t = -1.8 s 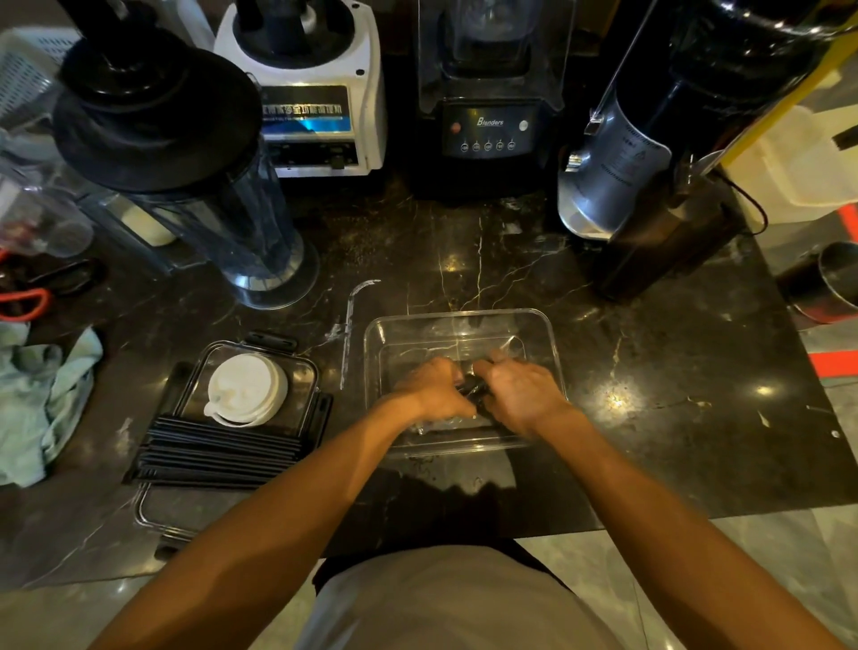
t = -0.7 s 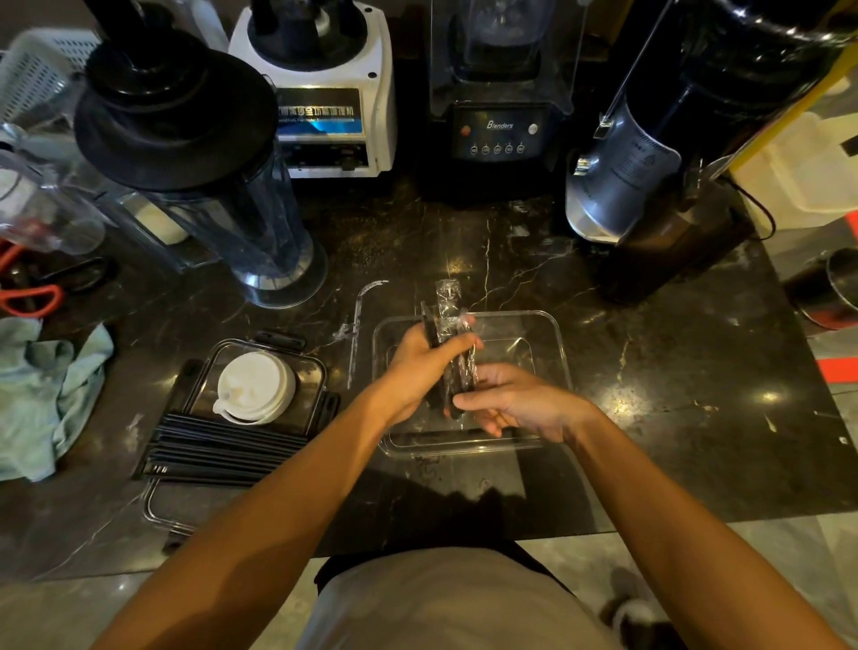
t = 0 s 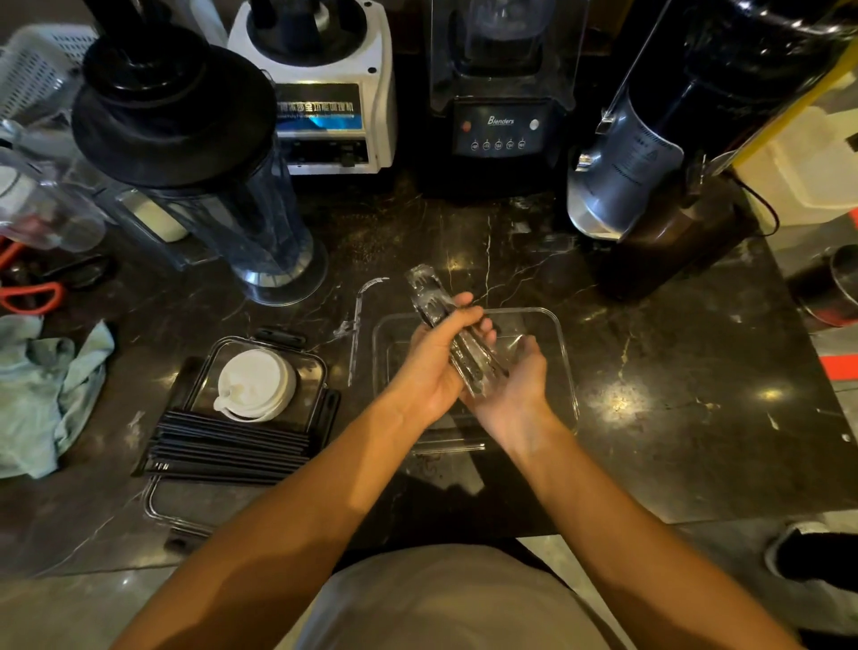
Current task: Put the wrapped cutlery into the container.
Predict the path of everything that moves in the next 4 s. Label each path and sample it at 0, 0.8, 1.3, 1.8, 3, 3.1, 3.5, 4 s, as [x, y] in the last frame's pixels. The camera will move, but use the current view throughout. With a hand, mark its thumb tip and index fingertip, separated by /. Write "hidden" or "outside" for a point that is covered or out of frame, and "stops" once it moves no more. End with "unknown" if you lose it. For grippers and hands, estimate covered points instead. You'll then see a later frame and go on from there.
plastic-wrapped cutlery bundle: [457, 335] [469, 375] [461, 378] [463, 358] [479, 358] [481, 357] stops
left hand: [484, 314]/[479, 298] [502, 368]/[511, 365] [489, 348]/[499, 348] [494, 356]/[498, 355] [465, 378]/[466, 351] [466, 376]/[468, 353] [475, 377]/[469, 334] [461, 379]/[449, 350]
right hand: [524, 331]/[468, 333] [512, 237]/[446, 287] [491, 275]/[464, 299] [499, 362]/[500, 364] [519, 372]/[509, 351] [525, 377]/[510, 338] [496, 399]/[499, 400] [498, 391]/[502, 392]

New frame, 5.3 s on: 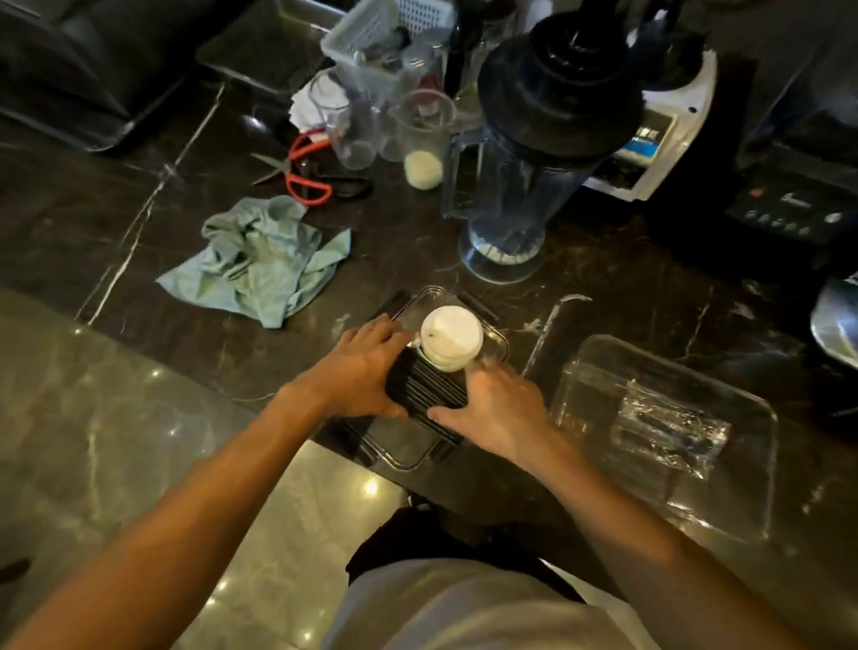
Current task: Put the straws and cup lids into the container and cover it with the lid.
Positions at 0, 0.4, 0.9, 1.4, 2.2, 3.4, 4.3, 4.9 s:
bundle of black straws: [426, 386] [413, 392] [415, 389] [470, 378] [623, 442] [600, 461] stops
left hand: [406, 413]/[416, 333] [390, 400]/[408, 344] [397, 387]/[409, 362] [461, 376]/[458, 357] [629, 448]/[644, 432] [627, 468]/[637, 446] [465, 317]/[451, 273] [429, 346]/[423, 346]
right hand: [429, 409]/[466, 373] [421, 431]/[453, 385] [433, 407]/[446, 388] [498, 391]/[504, 363] [659, 474]/[655, 453] [681, 460]/[680, 449] [493, 318]/[508, 287] [459, 336]/[460, 339]

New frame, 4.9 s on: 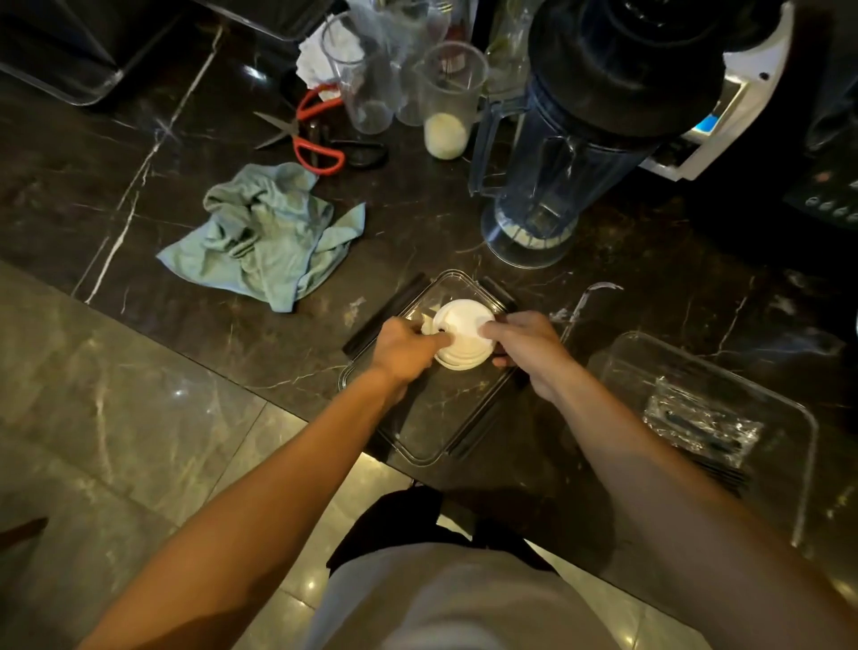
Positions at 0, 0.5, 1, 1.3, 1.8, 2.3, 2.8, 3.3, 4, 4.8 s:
stack of white cup lids: [463, 332] [493, 317] [692, 369] [675, 407] [633, 381] [639, 387] [634, 396] stops
clear container lid with black latches: [432, 373] [432, 373] [432, 373] [432, 373] [432, 373] [432, 373] [432, 373] [442, 368] [445, 352] [661, 374]
left hand: [449, 338]/[442, 338] [489, 317]/[470, 303] [692, 363]/[654, 329] [682, 419]/[649, 395] [685, 413]/[638, 377] [684, 393]/[668, 376] [513, 323]/[487, 298] [412, 326]/[381, 303] [422, 286]/[424, 311] [654, 389]/[646, 398]
right hand: [482, 329]/[482, 331] [523, 316]/[532, 317] [733, 390]/[726, 388] [715, 419]/[708, 411] [665, 396]/[656, 391] [679, 379]/[686, 370] [531, 334]/[532, 333] [496, 369]/[536, 361] [504, 367]/[534, 356] [802, 317]/[693, 325]

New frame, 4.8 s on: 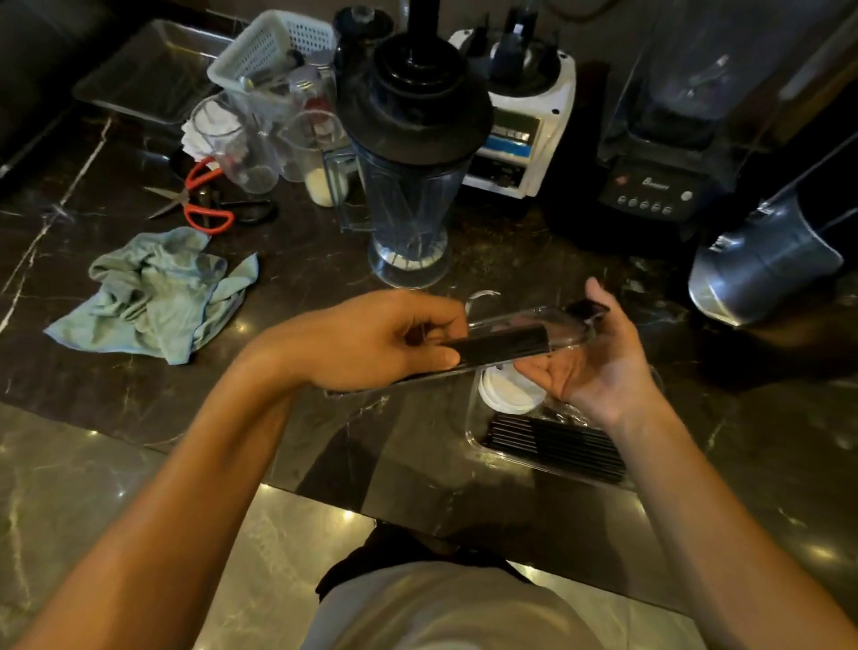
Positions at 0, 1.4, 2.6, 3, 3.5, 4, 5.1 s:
clear container lid with black latches: [476, 346] [577, 405] [571, 405] stops
left hand: [454, 355]/[446, 363] [492, 363]/[485, 358] [481, 363]/[482, 371] [500, 361]/[500, 335] [577, 366]/[568, 330] [580, 363]/[566, 331] [502, 421]/[476, 386]
right hand: [586, 283]/[526, 308] [659, 390]/[656, 389] [664, 401]/[672, 440] [637, 414]/[649, 426] [596, 505]/[671, 426] [585, 493]/[672, 425] [634, 463]/[631, 446]

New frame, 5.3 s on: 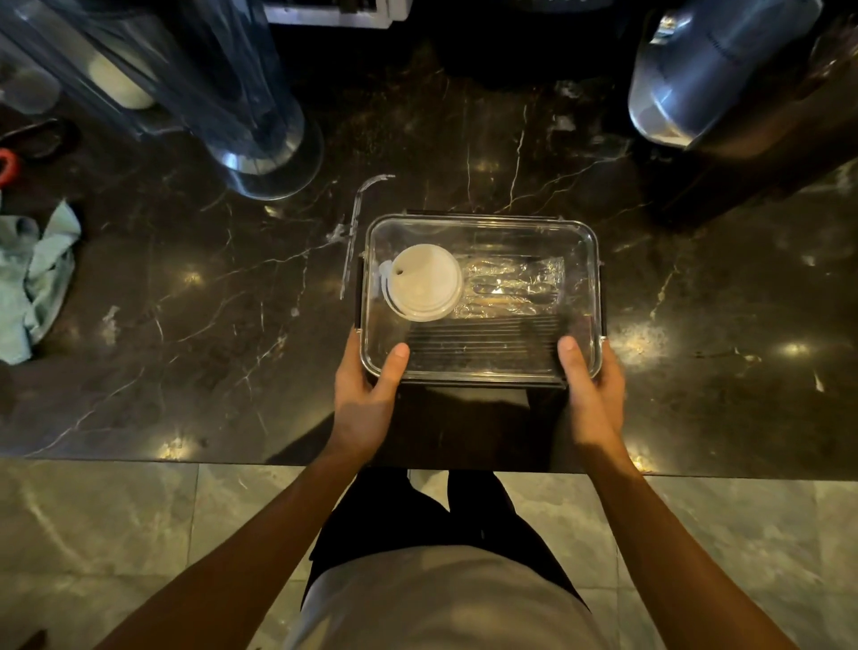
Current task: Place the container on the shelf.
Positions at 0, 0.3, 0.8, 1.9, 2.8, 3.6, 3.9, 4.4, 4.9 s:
clear container lid with black latches: [480, 299] [482, 297] [494, 266] hidden hidden hidden hidden hidden hidden
clear rectangular plastic container: [480, 307] [481, 305] [490, 276] hidden hidden hidden hidden hidden hidden
left hand: [404, 346]/[388, 314] [402, 345]/[388, 313] [405, 310]/[391, 280] unknown
right hand: [563, 345]/[564, 328] [562, 341]/[561, 323] [587, 309]/[581, 285] unknown

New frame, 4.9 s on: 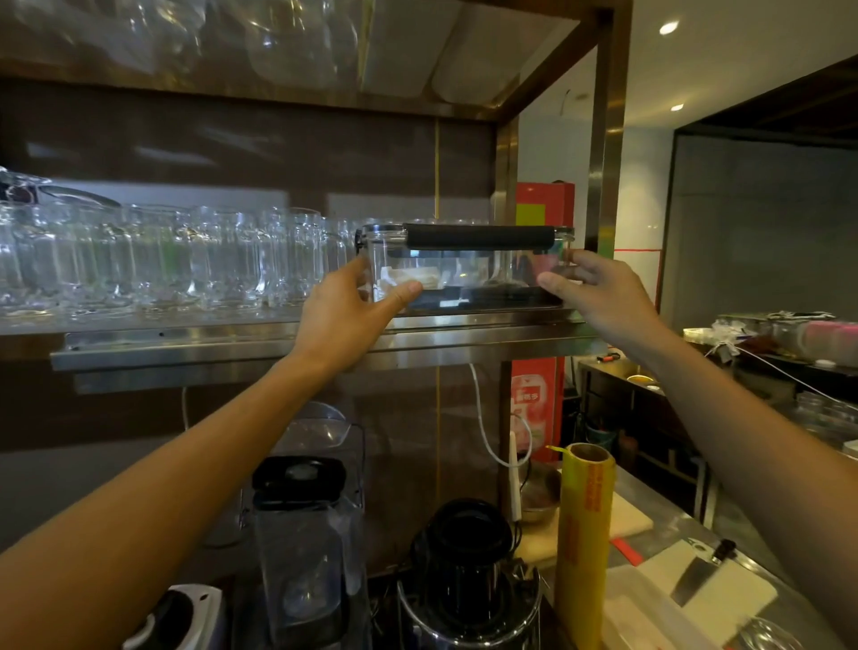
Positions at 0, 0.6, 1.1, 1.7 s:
left hand: [419, 284]/[391, 268] [420, 291]/[376, 259] [422, 299]/[376, 260] [403, 319]/[384, 286]
right hand: [543, 272]/[541, 256] [540, 287]/[546, 269] [542, 290]/[553, 270] [522, 316]/[526, 291]

